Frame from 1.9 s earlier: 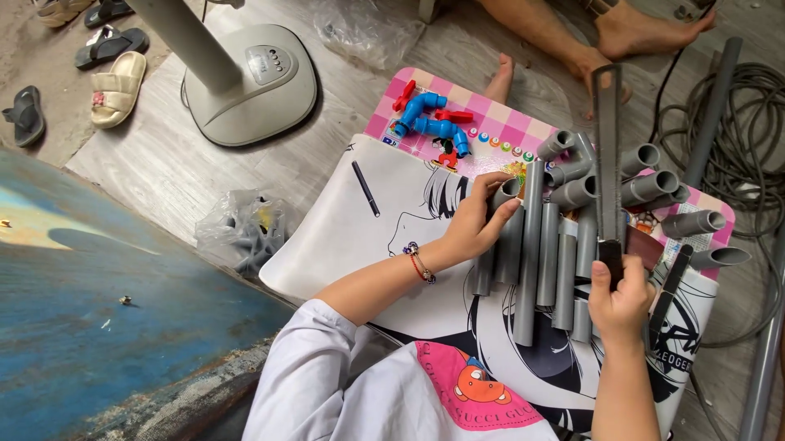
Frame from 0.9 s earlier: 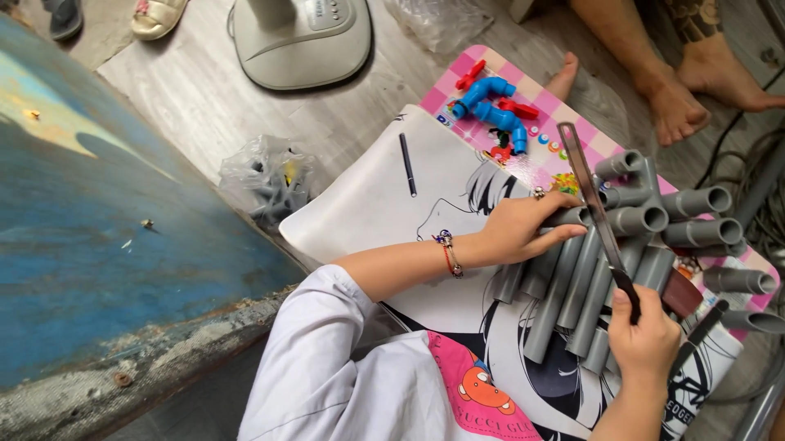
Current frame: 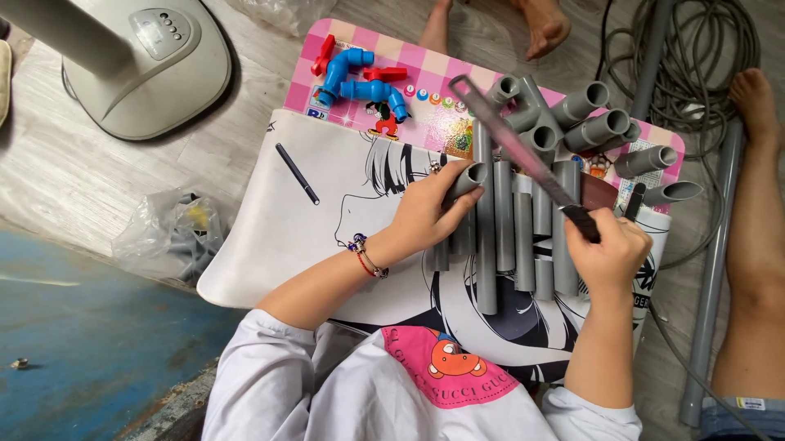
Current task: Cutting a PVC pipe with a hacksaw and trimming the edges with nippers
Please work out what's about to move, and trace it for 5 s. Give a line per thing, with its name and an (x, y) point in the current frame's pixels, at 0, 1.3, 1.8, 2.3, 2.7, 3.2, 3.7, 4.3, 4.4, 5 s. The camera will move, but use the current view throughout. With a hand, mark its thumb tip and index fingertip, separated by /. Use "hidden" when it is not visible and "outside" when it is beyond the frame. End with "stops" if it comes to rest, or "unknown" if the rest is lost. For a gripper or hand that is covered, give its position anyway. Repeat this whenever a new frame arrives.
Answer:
hacksaw blade with black taped handle: (530, 163) (495, 196) (498, 196) (493, 183) (491, 161) (495, 174) (505, 184) (518, 189) (503, 193) (494, 195)
short gray PVC pipe: (459, 187) (469, 207) (461, 198) (463, 189) (464, 169) (467, 185) (482, 193) (476, 199) (489, 210) (496, 217)
left hand: (476, 195)/(473, 166) (479, 219)/(480, 191) (471, 204)/(471, 180) (486, 192)/(479, 179) (490, 166)/(469, 170) (484, 189)/(477, 177) (495, 201)/(492, 187) (494, 204)/(481, 184) (508, 219)/(494, 204) (509, 228)/(497, 207)
right hand: (575, 218)/(588, 227) (555, 211)/(574, 240) (564, 208)/(583, 233) (579, 207)/(589, 221) (566, 193)/(575, 204) (573, 192)/(583, 206) (582, 192)/(597, 224) (597, 195)/(601, 226) (580, 198)/(585, 231) (570, 203)/(577, 232)

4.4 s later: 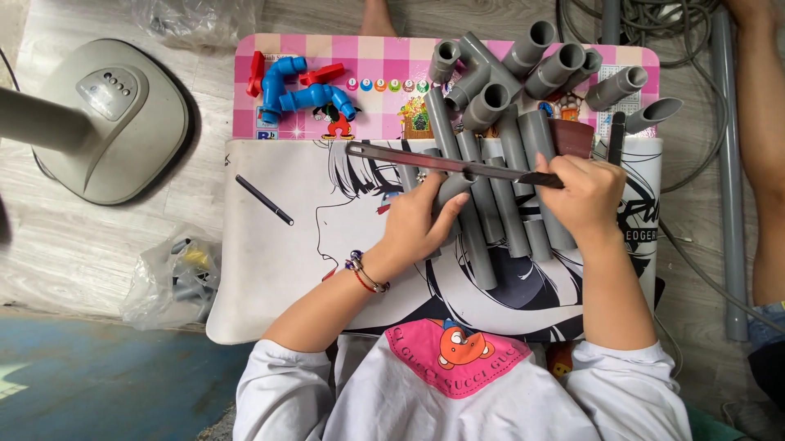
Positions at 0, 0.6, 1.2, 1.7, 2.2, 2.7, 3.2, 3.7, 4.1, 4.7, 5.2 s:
hacksaw blade with black taped handle: (464, 167) (455, 172) (473, 159) (431, 171) (475, 167) (464, 203) (500, 198) (476, 210) (463, 217) (477, 204) (497, 161)
short gray PVC pipe: (445, 192) (453, 199) (426, 186) (443, 197) (425, 194) (444, 207) (432, 192) (425, 176) (424, 176) (412, 172) (416, 182)
left hand: (466, 198)/(450, 184) (468, 207)/(453, 188) (445, 191)/(429, 176) (457, 200)/(446, 178) (440, 196)/(431, 170) (463, 218)/(452, 191) (442, 204)/(448, 175) (428, 192)/(447, 169) (435, 181)/(448, 169) (438, 190)/(435, 169) (439, 186)/(425, 156)
right hand: (543, 151)/(558, 185) (533, 159)/(548, 189) (556, 149)/(568, 183) (514, 147)/(533, 178) (562, 145)/(574, 176) (538, 151)/(557, 183) (556, 143)/(582, 151) (538, 157)/(556, 157) (525, 164)/(549, 165) (545, 153)/(557, 155) (554, 160)/(579, 161)

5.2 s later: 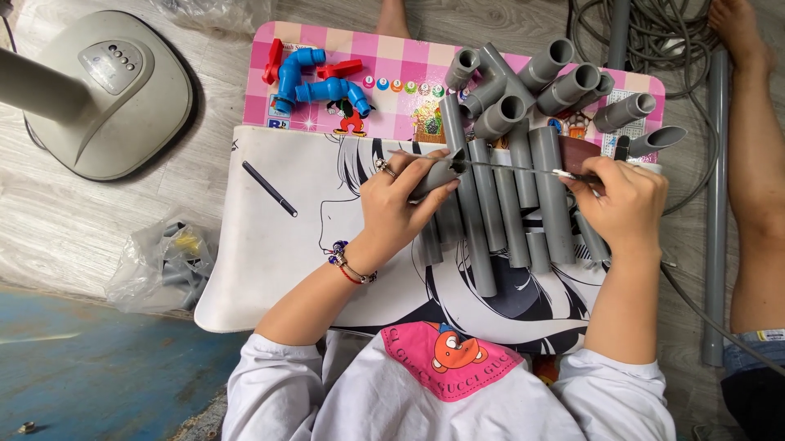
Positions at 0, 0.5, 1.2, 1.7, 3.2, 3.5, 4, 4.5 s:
hacksaw blade with black taped handle: (505, 168) (498, 166) (493, 166) (490, 166) (383, 166) stops
short gray PVC pipe: (433, 178) (434, 179) (426, 181) (422, 181) (398, 198) (401, 198) (406, 201) (381, 173)
left hand: (454, 183)/(445, 152) (450, 183)/(439, 153) (440, 183)/(427, 161) (435, 182)/(425, 169) (395, 133)/(410, 198) (403, 136)/(416, 201) (416, 146)/(427, 196) (374, 120)/(395, 148)
right hand: (562, 171)/(586, 174) (545, 179)/(573, 183) (554, 182)/(576, 189) (551, 185)/(570, 186) (404, 167)/(396, 148) (407, 168)/(415, 156) (412, 171)/(427, 160) outside

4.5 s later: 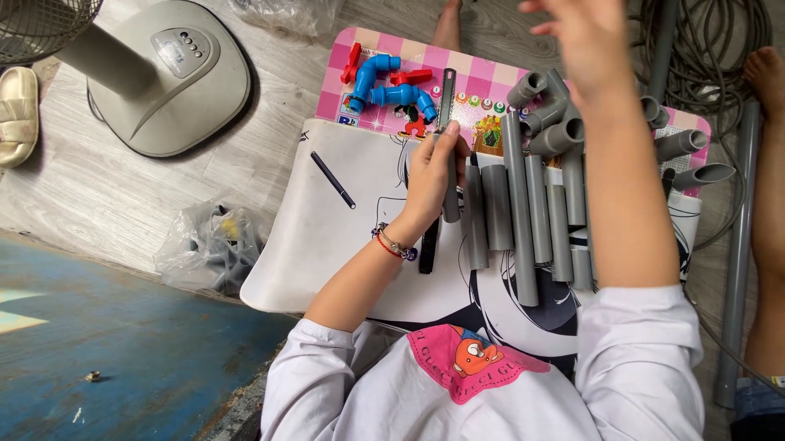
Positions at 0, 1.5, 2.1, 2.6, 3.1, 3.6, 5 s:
short gray PVC pipe: (448, 178) (451, 179) (521, 205) (519, 207) (519, 209) (515, 228) (521, 221)
left hand: (451, 127)/(463, 156) (443, 125)/(464, 140) (534, 209)/(536, 192) (532, 206)/(526, 186) (538, 214)/(517, 181) (534, 219)/(535, 188) (525, 204)/(541, 169)
right hand: outside (457, 138)/(462, 128) (547, 214)/(554, 204) (547, 201)/(555, 197) (548, 195)/(542, 203) (545, 206)/(543, 205) (599, 158)/(647, 97)

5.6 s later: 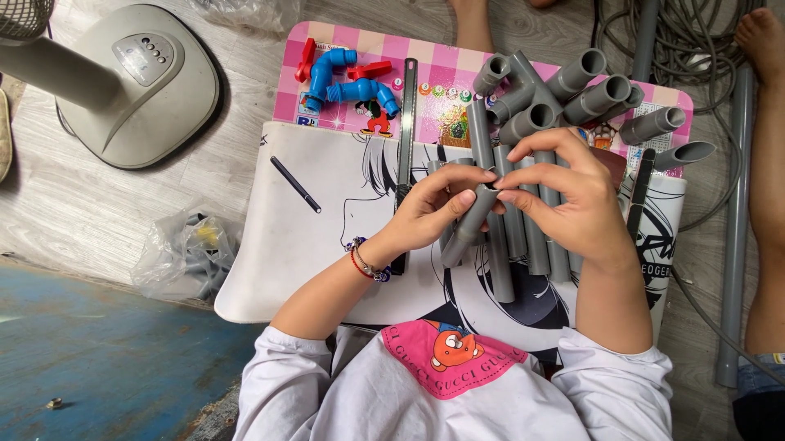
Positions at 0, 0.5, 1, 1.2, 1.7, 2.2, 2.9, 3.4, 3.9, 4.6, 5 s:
hacksaw blade with black taped handle: (405, 164) (405, 164) (405, 164) (405, 164) (405, 164) (405, 164) (405, 164) (405, 164) (405, 164) (395, 172) (427, 186)
short gray PVC pipe: (469, 224) (467, 225) (469, 220) (468, 218) (461, 213) (401, 165) (391, 161) (395, 163) (359, 143) (337, 141) (342, 144)
left hand: (472, 198)/(490, 180) (468, 187)/(491, 174) (471, 188)/(485, 169) (469, 187)/(484, 167) (462, 177)/(475, 158) (381, 126)/(390, 99) (359, 115)/(396, 131) (365, 118)/(397, 132) (318, 105)/(353, 110) (290, 105)/(323, 108) (297, 107)/(331, 111)
right hand: (500, 198)/(505, 187) (495, 187)/(495, 182) (494, 184)/(498, 180) (493, 182)/(499, 180) (484, 173)/(491, 166) outside (447, 66)/(417, 73) unknown

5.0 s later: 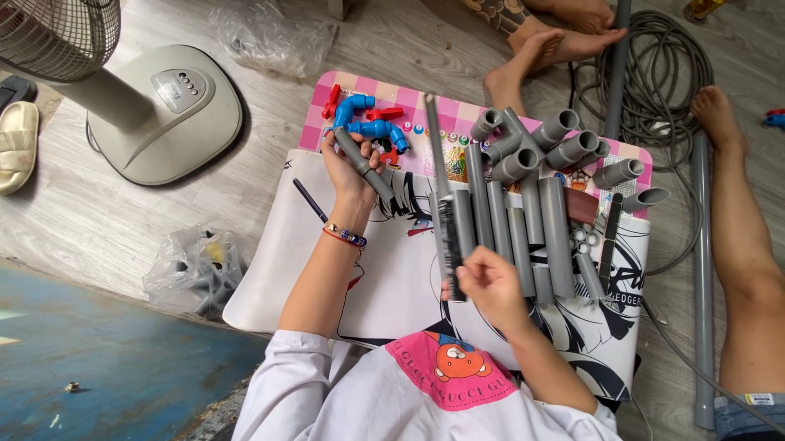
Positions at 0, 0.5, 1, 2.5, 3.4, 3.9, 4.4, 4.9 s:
hacksaw blade with black taped handle: (443, 196) (599, 123) (509, 141) (450, 172) (442, 184) (443, 185) (472, 145) (432, 187)
short gray PVC pipe: (363, 165) (375, 171) (389, 175) (432, 196) (432, 205) (433, 205) (433, 199) (414, 214)
left hand: (328, 131)/(357, 137) (345, 134)/(375, 145) (376, 146)/(400, 159) (453, 196)/(441, 199) (448, 207)/(439, 210) (447, 206)/(438, 211) (445, 204)/(437, 211) (436, 199)/(422, 211)
right hand: (451, 269)/(471, 282) (542, 229)/(557, 225) (506, 241)/(502, 212) (511, 227)/(504, 215) (504, 235)/(493, 216) (508, 234)/(497, 214) (509, 231)/(505, 200) (447, 251)/(434, 231)

